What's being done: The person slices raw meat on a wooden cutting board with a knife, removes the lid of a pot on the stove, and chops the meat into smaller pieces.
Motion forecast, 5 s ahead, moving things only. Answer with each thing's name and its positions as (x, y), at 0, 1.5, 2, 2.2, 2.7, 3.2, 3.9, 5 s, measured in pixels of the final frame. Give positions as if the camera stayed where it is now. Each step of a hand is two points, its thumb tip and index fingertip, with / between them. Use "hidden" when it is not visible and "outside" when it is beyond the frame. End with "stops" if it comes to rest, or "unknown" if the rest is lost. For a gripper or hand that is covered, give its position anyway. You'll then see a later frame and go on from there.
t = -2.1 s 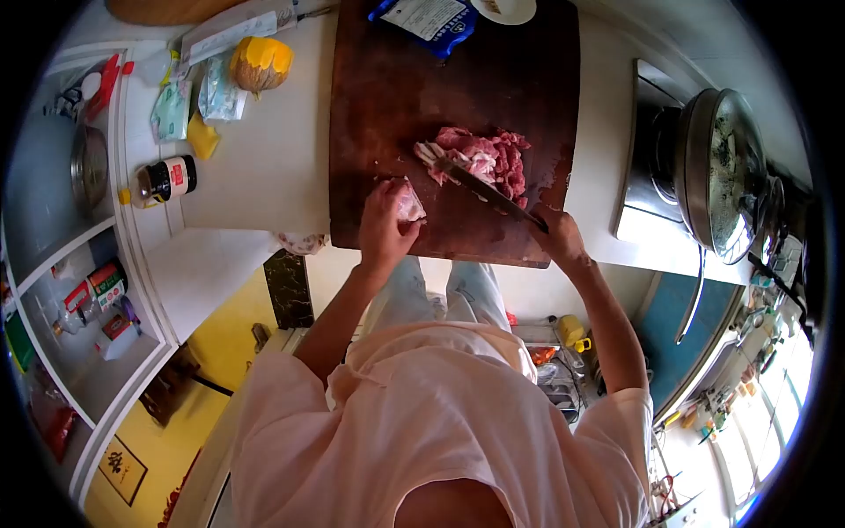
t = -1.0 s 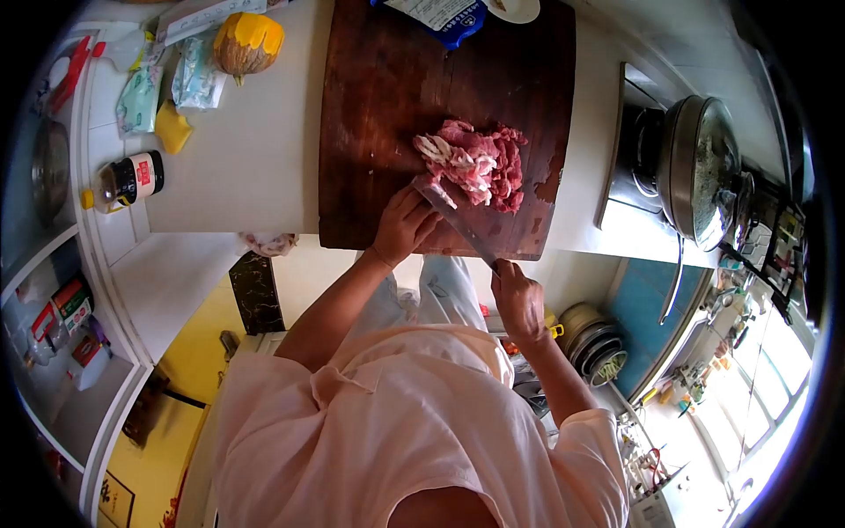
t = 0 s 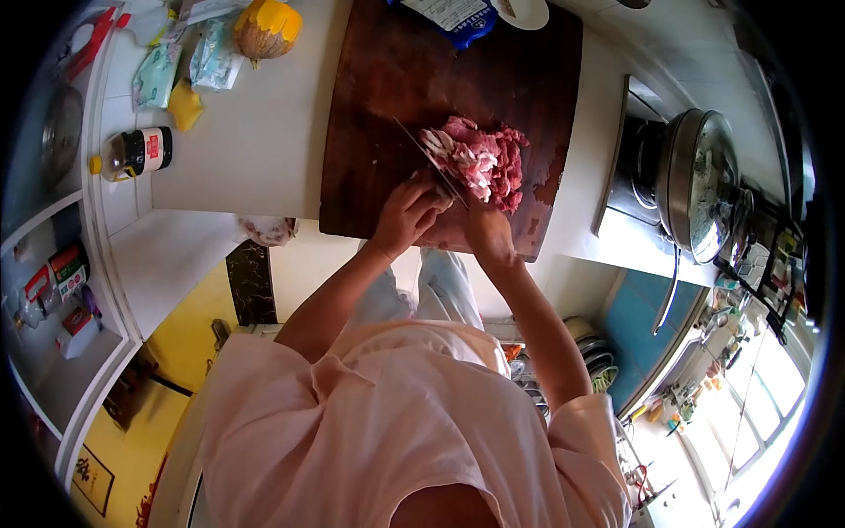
steel cleaver with black handle: (432, 161) (452, 198) (463, 201) (462, 206) (395, 150) (506, 156) (430, 167) (469, 199)
chunk of raw meat: (438, 193) (432, 190) (432, 188) (433, 188) (419, 185) (424, 189) stops
right hand: (463, 208)/(468, 207) (485, 248)/(489, 250) (490, 235)/(495, 237) (495, 254)/(502, 257) (434, 191)/(440, 188) (508, 217)/(510, 232) (460, 209)/(461, 203) (498, 243)/(503, 244)

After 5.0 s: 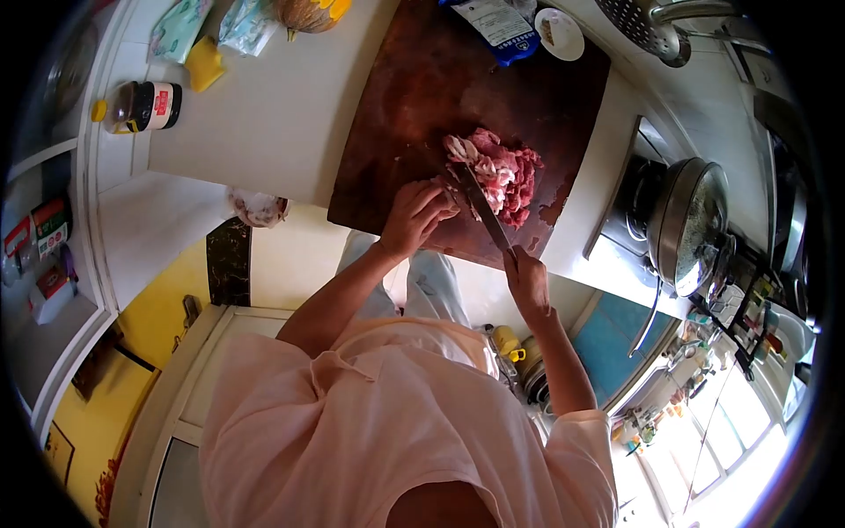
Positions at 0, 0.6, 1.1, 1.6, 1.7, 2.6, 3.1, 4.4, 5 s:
steel cleaver with black handle: (483, 210) (412, 155) (481, 227) (428, 165) (435, 156) (431, 168) (467, 208) (464, 135) (490, 220)
chunk of raw meat: (448, 194) (441, 194) (452, 202) (440, 199) (446, 199) (441, 199) (443, 198) (444, 206) (441, 226)
left hand: (438, 212)/(448, 200) (439, 213)/(447, 206) (446, 216)/(456, 207) (441, 219)/(449, 208) (444, 218)/(453, 209) (445, 212)/(450, 204) (443, 221)/(451, 206) (440, 224)/(450, 208) (497, 202)/(511, 195)
right hand: (506, 255)/(510, 258) (450, 199)/(455, 196) (506, 272)/(511, 275) (454, 207)/(459, 207) (464, 204)/(468, 203) (458, 211)/(463, 210) (495, 252)/(498, 250) (484, 192)/(488, 188) (527, 237)/(527, 229)

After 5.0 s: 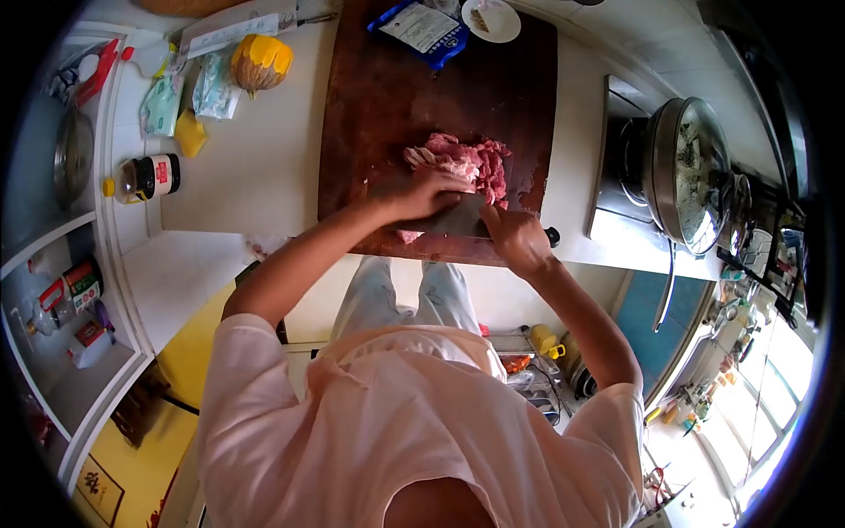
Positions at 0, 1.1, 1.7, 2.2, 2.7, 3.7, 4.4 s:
steel cleaver with black handle: (452, 218) (440, 232) (436, 216) (401, 203) (439, 217) (439, 226) (424, 202)
chunk of raw meat: (409, 234) (409, 207) (408, 211) (403, 214) (403, 208) (399, 211) (391, 207)
left hand: (459, 199)/(472, 189) (415, 227)/(418, 215) (412, 230)/(419, 220) (411, 225)/(410, 215) (408, 226)/(409, 213) (407, 227)/(405, 215) (402, 228)/(401, 217)
right hand: (493, 226)/(491, 218) (475, 272)/(483, 269) (474, 250)/(480, 248) (441, 234)/(446, 231) (474, 253)/(482, 254) (477, 255)/(482, 253) (464, 234)/(467, 227)

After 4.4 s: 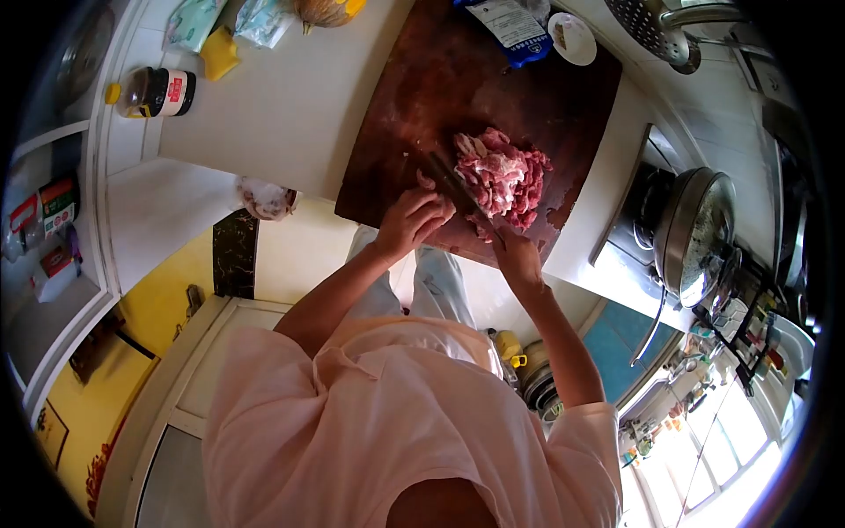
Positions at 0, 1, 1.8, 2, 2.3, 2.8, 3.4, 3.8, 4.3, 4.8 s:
steel cleaver with black handle: (461, 193) (463, 205) (443, 185) (452, 185) (480, 210) (454, 172) (462, 203) (462, 211) (464, 189) (448, 161)
chunk of raw meat: (433, 190) (446, 199) (446, 205) (444, 203) (453, 206) (453, 203) (454, 207) (449, 201) (454, 211) (446, 203)
left hand: (439, 214)/(442, 203) (446, 221)/(455, 206) (440, 227)/(450, 214) (439, 221)/(447, 210) (452, 221)/(458, 209) (449, 216)/(463, 208) (448, 222)/(459, 213) (447, 221)/(460, 212) (445, 225)/(457, 216) (443, 225)/(448, 219)
right hand: (495, 236)/(497, 229) (483, 256)/(489, 259) (464, 233)/(468, 233) (471, 232)/(474, 229) (493, 259)/(496, 262) (466, 226)/(472, 223) (472, 251)/(476, 252) (478, 266)/(484, 267) (475, 238)/(479, 240) (463, 211)/(467, 211)

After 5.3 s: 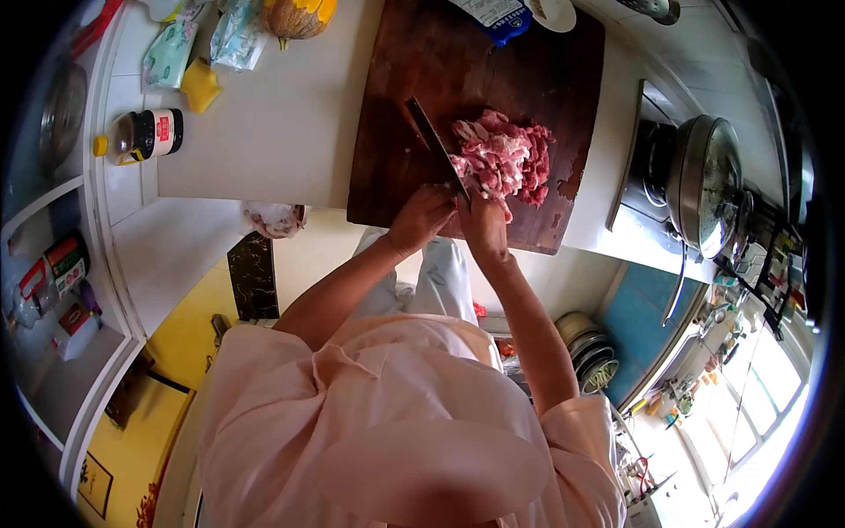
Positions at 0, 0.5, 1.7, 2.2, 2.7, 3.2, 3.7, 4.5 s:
steel cleaver with black handle: (437, 147) (443, 166) (434, 154) (448, 192) (444, 159) (417, 152) (437, 191) (416, 169)
chunk of raw meat: (450, 194) (449, 196) (443, 198) (443, 203) (440, 201) (435, 198) (431, 197) (420, 196)
left hand: (453, 214)/(457, 206) (453, 211)/(454, 201) (446, 215)/(450, 206) (442, 217)/(444, 209) (437, 216)/(441, 207) (433, 210)/(438, 203) (426, 210)/(433, 199) (418, 206)/(423, 195)
right hand: (462, 201)/(467, 198) (461, 212)/(466, 203) (455, 207)/(458, 198) (476, 243)/(482, 243) (465, 210)/(469, 208) (444, 200)/(451, 199) (468, 235)/(473, 233) (443, 218)/(447, 210)

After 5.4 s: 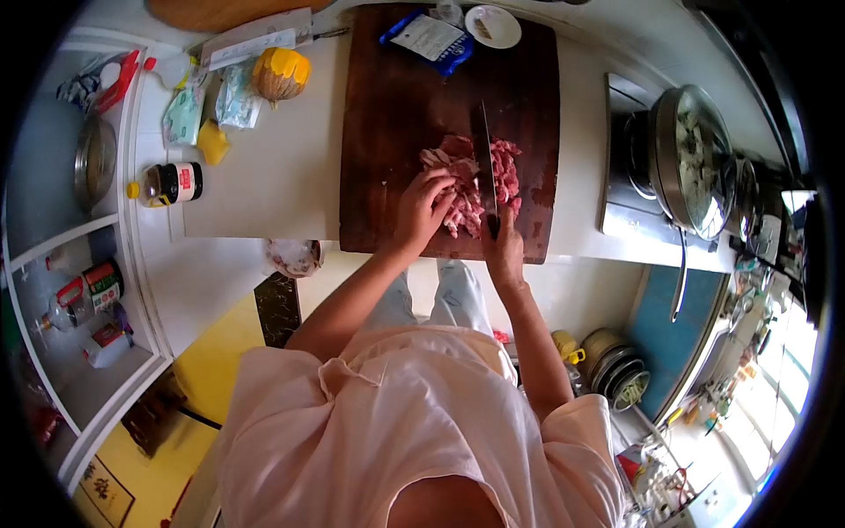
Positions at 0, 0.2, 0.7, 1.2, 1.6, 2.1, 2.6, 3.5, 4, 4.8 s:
steel cleaver with black handle: (483, 158) (510, 160) (443, 169) (538, 247) (487, 198) (481, 167) (522, 164) (494, 140) (481, 156) (506, 137)
pile of sliced raw meat: (470, 180) (476, 184) (495, 184) (477, 193) (472, 190) (461, 183) (467, 187) (462, 201) (466, 193) (459, 187)
left hand: (451, 194)/(452, 179) (475, 195)/(483, 179) (499, 215)/(506, 210) (508, 194)/(523, 182) (464, 180)/(476, 175) (421, 187)/(424, 151) (434, 185)/(432, 172) (402, 206)/(398, 193) (415, 204)/(410, 193) (400, 192)/(395, 180)
right hand: (484, 225)/(497, 213) (501, 229)/(521, 215) (506, 238)/(509, 229) (521, 291)/(514, 292) (471, 266)/(487, 264) (478, 230)/(492, 229) (498, 231)/(513, 235) (498, 216)/(517, 211) (508, 204)/(523, 196) (496, 213)/(512, 202)

